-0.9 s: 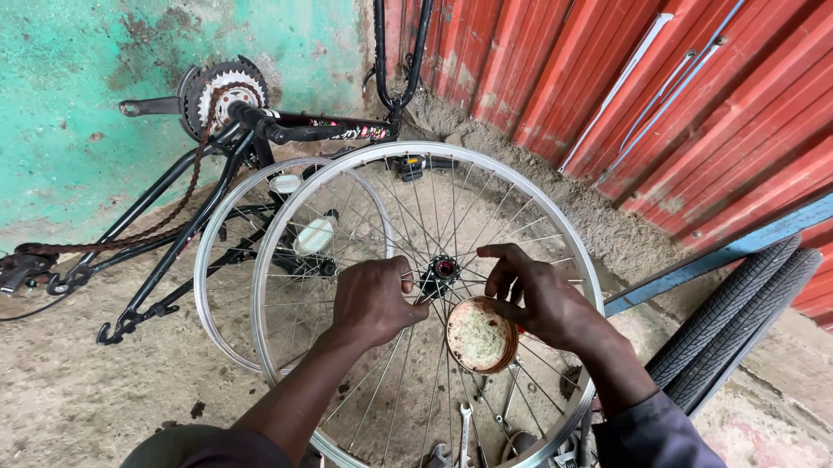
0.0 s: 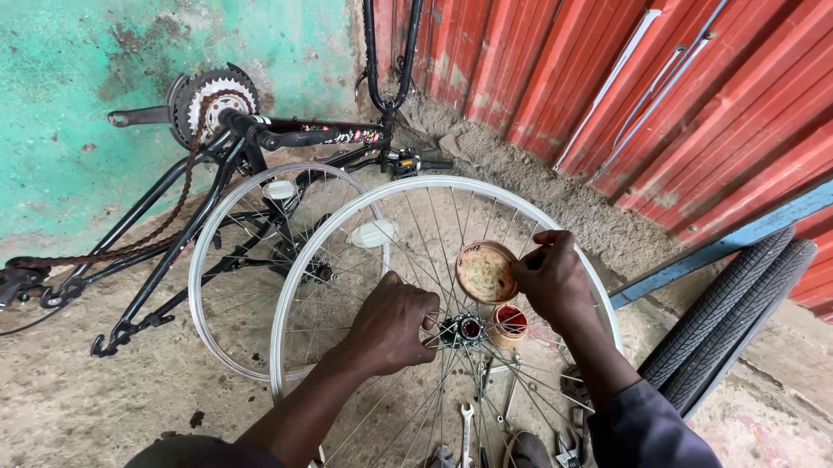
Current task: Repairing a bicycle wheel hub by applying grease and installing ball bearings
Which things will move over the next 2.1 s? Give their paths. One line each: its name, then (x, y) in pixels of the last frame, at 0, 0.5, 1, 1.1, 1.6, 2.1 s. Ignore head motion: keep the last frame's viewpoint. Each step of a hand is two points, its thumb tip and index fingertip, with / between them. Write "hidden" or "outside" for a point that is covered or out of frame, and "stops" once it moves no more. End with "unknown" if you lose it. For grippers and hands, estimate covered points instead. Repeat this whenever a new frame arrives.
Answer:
silver spoked bicycle wheel: (458, 335) (464, 333) (469, 335) (469, 336) (456, 321) (432, 294)
round orange lid with ball bearings: (488, 272) (495, 268) (499, 269) (499, 269) (479, 253) (479, 253)
left hand: (424, 343)/(425, 328) (432, 346)/(428, 328) (435, 348)/(432, 331) (434, 348)/(432, 332) (420, 335)/(416, 318) (407, 311)/(393, 294)
right hand: (517, 267)/(540, 247) (526, 267)/(552, 236) (527, 266)/(545, 234) (527, 266)/(544, 234) (523, 246)/(558, 219) (469, 316)/(487, 262)

